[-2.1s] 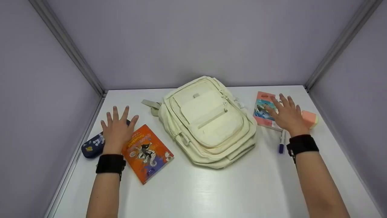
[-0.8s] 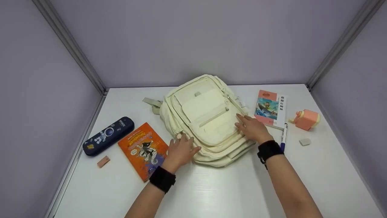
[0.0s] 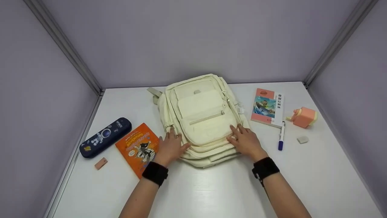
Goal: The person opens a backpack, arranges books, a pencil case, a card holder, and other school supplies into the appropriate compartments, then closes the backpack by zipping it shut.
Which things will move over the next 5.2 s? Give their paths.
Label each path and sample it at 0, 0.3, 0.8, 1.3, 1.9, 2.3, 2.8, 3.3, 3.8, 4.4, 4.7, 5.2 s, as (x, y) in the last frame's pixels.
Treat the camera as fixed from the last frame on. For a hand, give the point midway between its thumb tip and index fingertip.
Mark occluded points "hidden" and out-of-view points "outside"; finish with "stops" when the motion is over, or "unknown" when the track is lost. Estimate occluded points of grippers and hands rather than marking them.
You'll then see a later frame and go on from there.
left hand: (186, 137) (183, 137) (181, 135) (192, 134) (203, 144) stops
right hand: (230, 131) (227, 135) (224, 139) (224, 140) (240, 124) (245, 115) (245, 115) (243, 115) (245, 115) (245, 126) (245, 127) (243, 122)

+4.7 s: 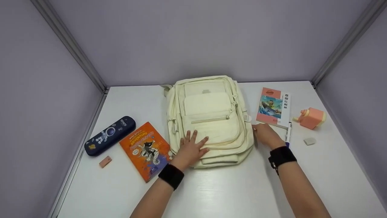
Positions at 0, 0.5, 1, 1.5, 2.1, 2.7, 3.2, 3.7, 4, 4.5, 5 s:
right hand: (250, 128) (248, 122) (250, 127) (251, 141) (243, 145) (234, 148) (224, 149) (221, 149) (225, 149) (222, 148) (221, 151)

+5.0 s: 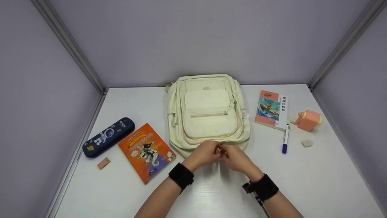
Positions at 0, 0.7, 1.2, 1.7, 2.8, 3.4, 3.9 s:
left hand: (220, 151) (219, 147) (217, 146) (210, 147) (180, 145) (175, 147) (179, 146)
right hand: (221, 152) (226, 142) (224, 140) (223, 139) (223, 138) (220, 142) (201, 141)

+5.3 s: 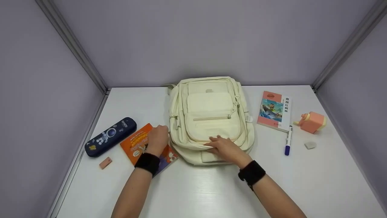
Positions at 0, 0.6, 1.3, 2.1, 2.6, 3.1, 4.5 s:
left hand: (166, 132) (168, 125) (168, 124) (208, 139) (206, 143) (205, 143) (191, 110)
right hand: (207, 147) (207, 148) (210, 148) (219, 145) (221, 141) (222, 138) (244, 104)

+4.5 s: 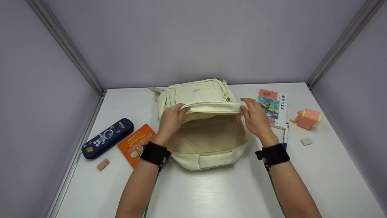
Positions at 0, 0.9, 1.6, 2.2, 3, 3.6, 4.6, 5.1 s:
pink and white illustrated book: (272, 109) (271, 109) (262, 112) (260, 122) (259, 128) (259, 128) stops
left hand: (188, 109) (183, 104) (183, 104) (184, 105) (183, 107) (183, 107) (184, 106) (184, 103)
right hand: (241, 102) (255, 118) (247, 127) (246, 139) (265, 134) (264, 140) (267, 136) (275, 123)

